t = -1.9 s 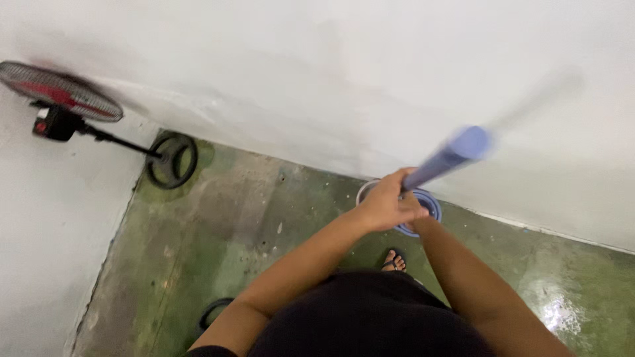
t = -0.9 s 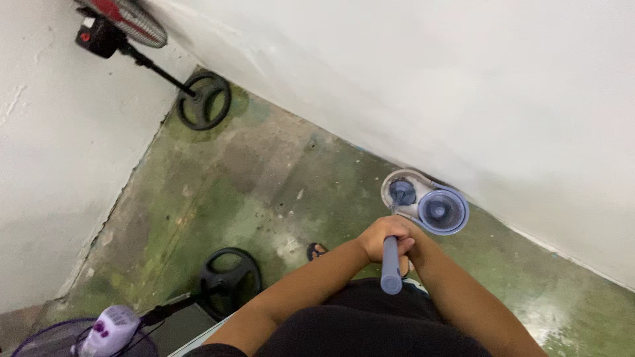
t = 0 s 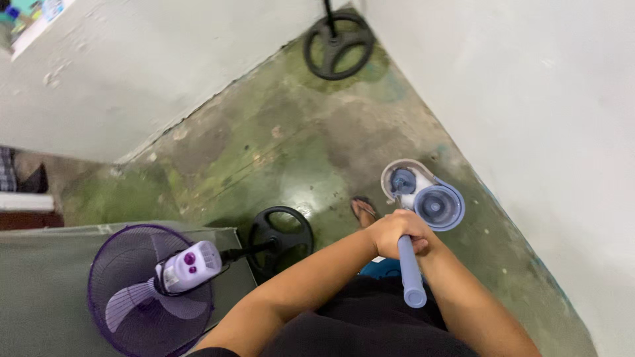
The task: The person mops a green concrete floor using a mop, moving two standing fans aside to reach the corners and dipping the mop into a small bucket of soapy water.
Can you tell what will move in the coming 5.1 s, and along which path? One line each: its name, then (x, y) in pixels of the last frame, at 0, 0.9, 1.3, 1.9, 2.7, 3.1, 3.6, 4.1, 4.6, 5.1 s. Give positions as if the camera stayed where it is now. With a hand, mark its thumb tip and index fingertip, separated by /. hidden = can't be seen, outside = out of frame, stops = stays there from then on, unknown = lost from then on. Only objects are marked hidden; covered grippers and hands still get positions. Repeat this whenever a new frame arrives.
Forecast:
spin mop with lavender handle: (400, 209) (222, 86) (144, 45) (148, 39) (157, 49) outside (169, 47) (88, 4) (129, 36) (124, 43)
small spin mop bucket: (423, 195) (265, 94) (236, 86) stops
left hand: (420, 248)/(414, 246) (228, 84)/(224, 91) (150, 36)/(150, 46) (148, 30)/(152, 40) (152, 84)/(150, 86) (152, 77)/(154, 80) (143, 82)/(144, 84) (147, 76)/(150, 79) (140, 80)/(142, 82) (156, 83)/(151, 76)
right hand: (396, 201)/(383, 206) (234, 95)/(231, 103) (189, 64)/(187, 74) (147, 19)/(148, 17) (154, 57)/(161, 58) outside/(76, 3) (166, 44)/(174, 47) (72, 7)/(86, 10) (119, 35)/(128, 38) (113, 59)/(122, 58)

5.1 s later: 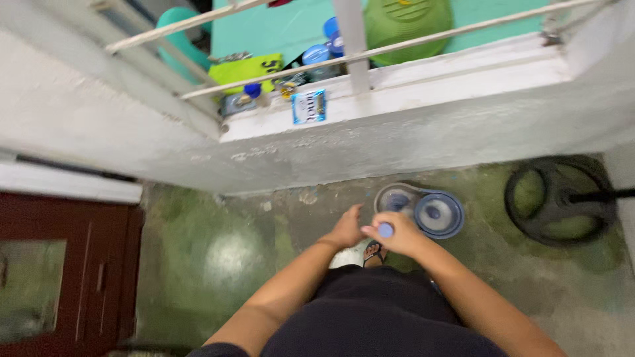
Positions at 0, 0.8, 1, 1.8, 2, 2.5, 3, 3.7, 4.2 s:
spin mop with lavender handle: (390, 215) (448, 211) (470, 207) (506, 213) (486, 210) (483, 214) (515, 205) (473, 218) (483, 217)
left hand: (371, 232)/(360, 207) (464, 237)/(470, 207) (444, 217)/(441, 182) (428, 213)/(421, 192) (428, 213)/(421, 193) (507, 230)/(507, 208) (486, 226)/(492, 189) (417, 220)/(410, 195) (419, 224)/(418, 205)
right hand: (366, 233)/(377, 234) (420, 213)/(428, 200) (456, 201)/(456, 205) (497, 202)/(494, 208) (468, 202)/(471, 208) (457, 217)/(458, 202) (537, 177)/(540, 196) (461, 208)/(463, 217) (479, 191)/(482, 209)

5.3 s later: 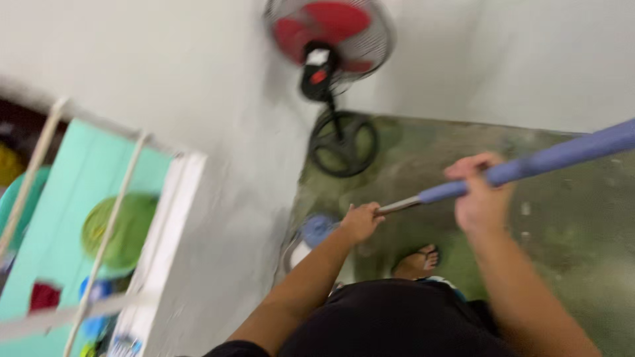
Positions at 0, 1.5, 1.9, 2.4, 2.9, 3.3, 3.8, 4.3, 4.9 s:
spin mop with lavender handle: (392, 208) outside outside outside outside outside outside outside outside
left hand: (383, 218)/(378, 210) outside outside outside outside outside outside outside outside
right hand: (465, 165)/(471, 168) outside outside outside outside outside outside outside outside

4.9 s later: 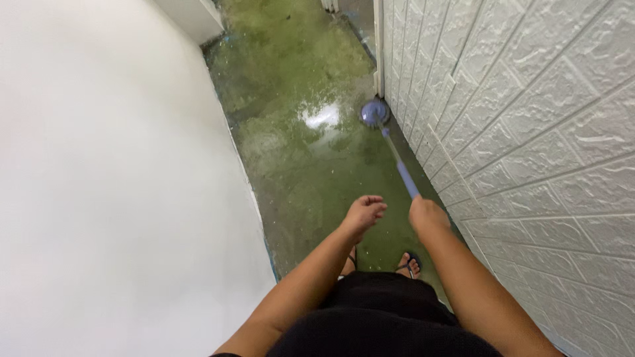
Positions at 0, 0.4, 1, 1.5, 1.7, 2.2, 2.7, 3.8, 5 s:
spin mop with lavender handle: (399, 162) (405, 169) (421, 174) (424, 175) (424, 181) (421, 175) (403, 209) (407, 228) (469, 279)
left hand: (382, 205)/(380, 201) (389, 209)/(386, 204) (413, 216)/(409, 209) (419, 221)/(416, 214) (416, 225)/(413, 218) (412, 232)/(410, 224) (406, 233)/(402, 210) (399, 283)/(393, 249) (486, 305)/(475, 288)
right hand: (418, 206)/(420, 206) (424, 213)/(424, 212) (442, 217)/(442, 217) (448, 218)/(449, 217) (452, 233)/(451, 228) (444, 218)/(450, 227) (390, 254)/(392, 244) (404, 271)/(407, 270) outside

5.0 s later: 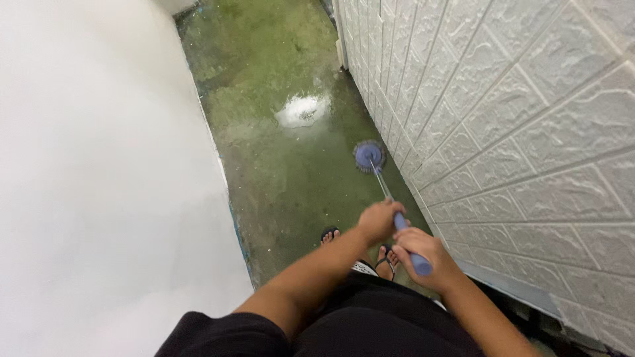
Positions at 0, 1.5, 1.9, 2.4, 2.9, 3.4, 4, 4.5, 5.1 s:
spin mop with lavender handle: (387, 194) (357, 177) (329, 141) (297, 104) (275, 107) (269, 110) (268, 113) (259, 111) (260, 124)
left hand: (408, 226)/(401, 214) (376, 208)/(375, 199) (351, 173)/(351, 165) (328, 129)/(326, 124) (306, 130)/(303, 131) (301, 133)/(299, 134) (301, 133)/(299, 136) (289, 133)/(289, 132) (296, 144)/(292, 149)
right hand: (396, 250)/(398, 253) (367, 220)/(367, 218) (334, 184)/(337, 179) (305, 122)/(305, 119) (277, 128)/(275, 126) (273, 130)/(274, 130) (274, 136)/(274, 135) (267, 129)/(266, 128) (273, 146)/(273, 146)

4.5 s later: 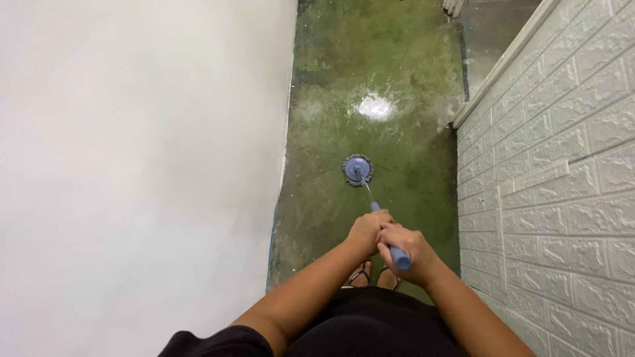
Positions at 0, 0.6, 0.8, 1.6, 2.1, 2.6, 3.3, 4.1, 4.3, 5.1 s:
spin mop with lavender handle: (374, 202) (366, 209) (358, 185) (343, 200) (300, 178) (276, 172) (260, 190) (264, 165) (267, 166) (266, 179)
left hand: (391, 231)/(391, 229) (390, 239)/(382, 240) (379, 215)/(375, 213) (362, 234)/(363, 226) (319, 215)/(316, 204) (303, 197)/(299, 197) (278, 215)/(278, 210) (283, 192)/(281, 190) (283, 192)/(285, 189) (287, 207)/(285, 205)
right hand: (383, 248)/(382, 246) (378, 265)/(379, 264) (367, 236)/(369, 233) (351, 262)/(357, 251) (289, 232)/(297, 224) (263, 216)/(265, 211) (249, 234)/(249, 230) (244, 207)/(247, 205) (249, 205)/(253, 202) (247, 223)/(249, 220)

